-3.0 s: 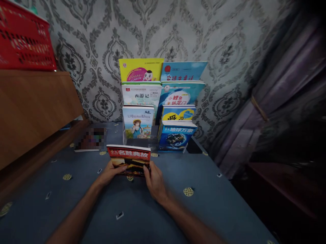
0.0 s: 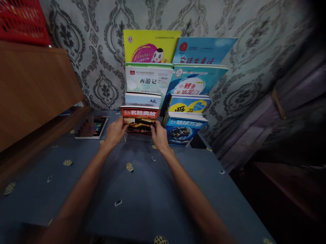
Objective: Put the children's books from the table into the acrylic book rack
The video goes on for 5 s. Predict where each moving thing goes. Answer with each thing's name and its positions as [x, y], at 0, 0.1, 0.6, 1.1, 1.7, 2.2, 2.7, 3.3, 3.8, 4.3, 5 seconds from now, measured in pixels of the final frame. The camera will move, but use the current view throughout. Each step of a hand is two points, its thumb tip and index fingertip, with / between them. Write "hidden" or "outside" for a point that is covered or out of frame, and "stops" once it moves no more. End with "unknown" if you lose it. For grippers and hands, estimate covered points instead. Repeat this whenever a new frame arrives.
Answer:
red children's book with landmark cover (名胜典故): [140, 121] [140, 122] [140, 127] stops
black and orange children's book with lion cover (动物王国): [92, 127] [92, 127] [92, 127] [92, 127] [92, 127] [92, 127] [92, 127] [92, 127] [91, 128] [89, 132] [93, 154]
left hand: [127, 125]/[126, 122] [127, 126]/[125, 122] [126, 125]/[125, 121] [128, 125]/[124, 119] [125, 121]/[125, 126] [124, 120]/[125, 126] [128, 120]/[126, 124] [116, 114]/[119, 118] [102, 135]/[93, 130] [101, 137]/[93, 134] [102, 159]/[100, 164]
right hand: [152, 126]/[150, 125] [152, 127]/[150, 125] [153, 128]/[154, 123] [153, 125]/[154, 127] [152, 127]/[150, 124] [152, 126]/[150, 125] [152, 124]/[151, 126] [161, 120]/[157, 126] [112, 164]/[116, 167] [115, 165]/[118, 168] [117, 158]/[117, 161]

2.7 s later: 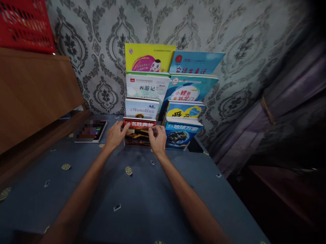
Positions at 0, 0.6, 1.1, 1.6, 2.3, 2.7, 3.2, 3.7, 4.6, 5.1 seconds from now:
black and orange children's book with lion cover (动物王国): [91, 131] [91, 131] [91, 131] [89, 135] [93, 158] [105, 169] [106, 174] [120, 191] [135, 207] [138, 207]
left hand: [128, 124]/[126, 128] [116, 118]/[119, 122] [101, 139]/[92, 134] [100, 141]/[92, 137] [101, 162]/[99, 167] [122, 177]/[121, 177] [101, 158]/[102, 151] [118, 171]/[118, 162] outside/[128, 207] [111, 239]/[128, 213]
right hand: [150, 128]/[150, 130] [159, 125]/[156, 130] [111, 168]/[115, 171] [114, 168]/[117, 172] [117, 161]/[116, 165] [121, 159]/[118, 159] [118, 168]/[116, 168] [131, 170]/[127, 165] [145, 173]/[140, 169] [143, 177]/[139, 173]

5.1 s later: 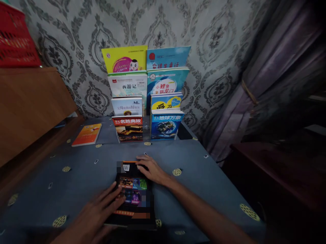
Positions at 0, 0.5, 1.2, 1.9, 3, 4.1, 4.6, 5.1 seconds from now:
black and orange children's book with lion cover (动物王国): [133, 191] [132, 151] [138, 165] [141, 172] stops
left hand: [112, 221]/[124, 197] [121, 145]/[124, 144] [125, 149]/[132, 152] [129, 160]/[132, 154] [130, 160]/[134, 153] [151, 191]/[164, 191] [146, 187]/[153, 178] [129, 168]/[134, 160]
right hand: [137, 167]/[134, 164] [149, 150]/[136, 152] [148, 149]/[145, 147] [143, 158]/[139, 153] [150, 147]/[146, 146] [151, 144]/[146, 146] [148, 152]/[144, 151] [130, 184]/[123, 169]

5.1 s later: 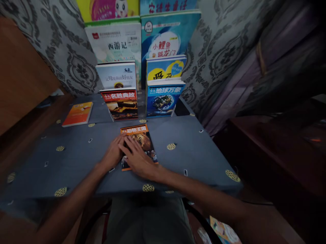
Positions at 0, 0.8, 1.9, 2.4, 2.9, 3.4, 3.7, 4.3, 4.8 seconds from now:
black and orange children's book with lion cover (动物王国): [138, 146] [136, 146] [112, 143] stops
left hand: [124, 145]/[130, 138] [119, 142]/[127, 135] [131, 148]/[131, 138] [131, 142]/[130, 141] [130, 143]/[130, 142] [132, 144]/[131, 141] [132, 146]/[131, 141] [133, 145]/[131, 144] [133, 145]/[132, 143]
right hand: [126, 159]/[118, 146] [144, 132]/[141, 126] [138, 134]/[133, 131] [140, 137]/[133, 131] [140, 136]/[134, 130] [141, 136]/[134, 132] [138, 140]/[132, 139] [140, 141]/[136, 140] [136, 143]/[135, 144]

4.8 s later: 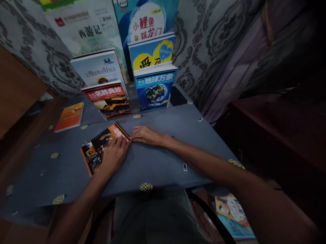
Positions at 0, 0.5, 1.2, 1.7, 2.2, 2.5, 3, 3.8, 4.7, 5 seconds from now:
left hand: [128, 144]/[127, 142] [129, 143]/[126, 143] [126, 144]/[127, 140] [125, 144]/[127, 141] [125, 144]/[127, 141] [125, 144]/[127, 141] [128, 144]/[127, 140] [122, 149]/[133, 142] [97, 145]/[98, 144] [106, 141]/[108, 139]
right hand: [131, 141]/[129, 142] [131, 140]/[130, 142] [132, 141]/[128, 140] [136, 142]/[130, 142] [138, 146]/[132, 143] [138, 146]/[133, 144] [138, 143]/[132, 141] [137, 143]/[132, 141] [131, 144]/[128, 137] [127, 135]/[123, 129]

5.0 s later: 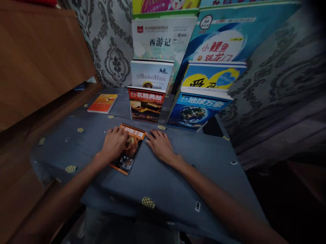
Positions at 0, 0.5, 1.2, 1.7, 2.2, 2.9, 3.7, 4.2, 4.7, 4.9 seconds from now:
black and orange children's book with lion cover (动物王国): [126, 148] [123, 147] [120, 144] [119, 145] [119, 145] [119, 145] [120, 144] [121, 141] [121, 78] [135, 17]
left hand: [126, 138]/[128, 136] [137, 137]/[142, 136] [126, 170]/[132, 160] [125, 167]/[131, 161] [123, 171]/[130, 164] [112, 162]/[120, 162] [111, 132]/[113, 131] [108, 127]/[112, 126] [77, 57]/[97, 70] outside/[96, 35]
right hand: [146, 140]/[144, 133] [142, 137]/[140, 130] [137, 138]/[136, 130] [134, 155]/[130, 147] [131, 162]/[128, 152] [125, 170]/[125, 154] [120, 168]/[124, 147] [130, 155]/[128, 143] [149, 102]/[134, 91] [175, 65]/[155, 51]

